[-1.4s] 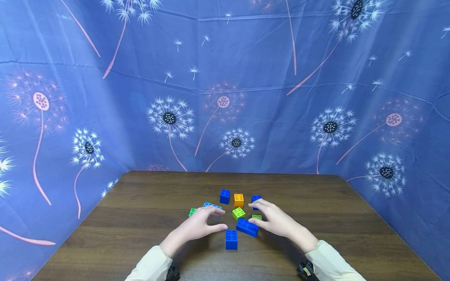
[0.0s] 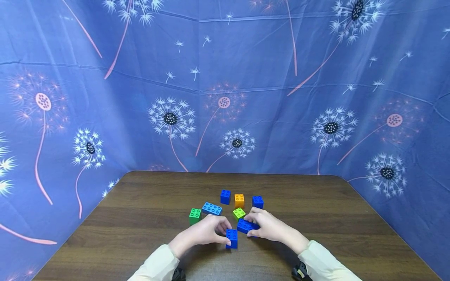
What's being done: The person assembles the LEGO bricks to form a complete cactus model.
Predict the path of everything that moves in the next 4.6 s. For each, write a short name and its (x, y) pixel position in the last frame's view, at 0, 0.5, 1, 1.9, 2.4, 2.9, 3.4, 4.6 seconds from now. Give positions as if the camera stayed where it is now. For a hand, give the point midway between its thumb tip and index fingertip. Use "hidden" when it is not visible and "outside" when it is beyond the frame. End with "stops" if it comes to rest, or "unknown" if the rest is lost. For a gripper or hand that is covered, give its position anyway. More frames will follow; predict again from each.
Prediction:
long dark blue brick: (247, 226) (249, 227) (250, 228) (256, 220) (250, 221) (244, 226) (240, 229) (239, 230)
right hand: (250, 230) (252, 229) (252, 232) (256, 223) (251, 224) (243, 229) (240, 232) (238, 233)

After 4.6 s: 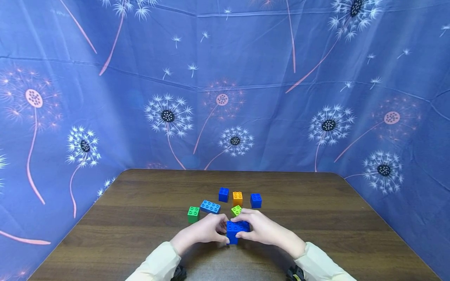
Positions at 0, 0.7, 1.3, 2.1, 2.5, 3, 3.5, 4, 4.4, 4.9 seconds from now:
left hand: (233, 237) (234, 236) (233, 237) (233, 237) (233, 237) (234, 237) (232, 236) (236, 223) (239, 216) (241, 213)

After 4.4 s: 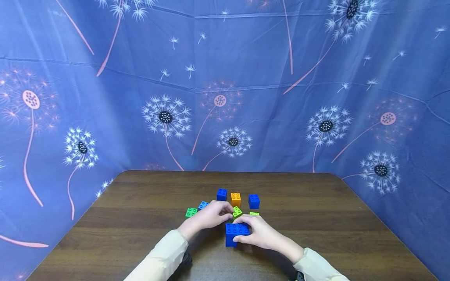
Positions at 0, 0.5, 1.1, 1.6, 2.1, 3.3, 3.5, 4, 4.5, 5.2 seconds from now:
lime green square brick: (237, 212) (237, 212) (236, 213) (236, 214) (233, 218) (229, 215) (228, 216) (226, 215) (224, 213) (227, 215)

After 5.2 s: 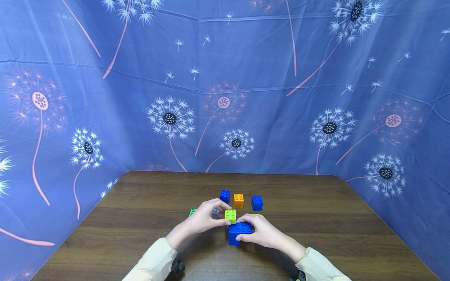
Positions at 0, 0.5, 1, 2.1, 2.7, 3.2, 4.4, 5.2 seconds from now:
lime green square brick: (231, 216) (233, 221) (234, 223) stops
left hand: (235, 218) (238, 224) (239, 226) (239, 228) (240, 228) (239, 228) (237, 227) (230, 217)

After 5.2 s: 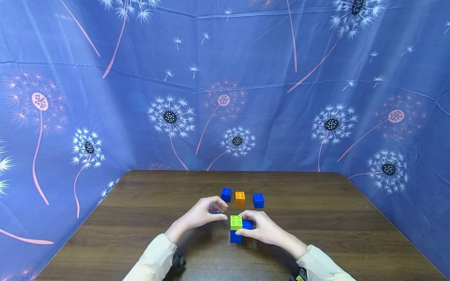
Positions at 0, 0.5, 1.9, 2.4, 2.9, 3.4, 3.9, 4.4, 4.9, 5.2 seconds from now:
left hand: (231, 215) (227, 208) (219, 208) (219, 210) (218, 210) (219, 206) (223, 204) (224, 205) stops

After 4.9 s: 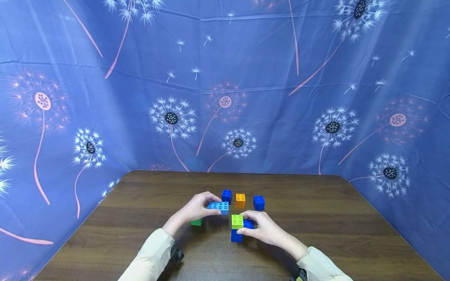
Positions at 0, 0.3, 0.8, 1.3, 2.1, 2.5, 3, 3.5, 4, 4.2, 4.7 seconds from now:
long light blue brick: (219, 208) (219, 207) (223, 207) (227, 209) (231, 215) stops
left hand: (225, 209) (226, 209) (230, 208) (234, 211) (238, 216) (239, 217) (239, 218) (239, 219) (240, 219) (242, 218) (244, 218)

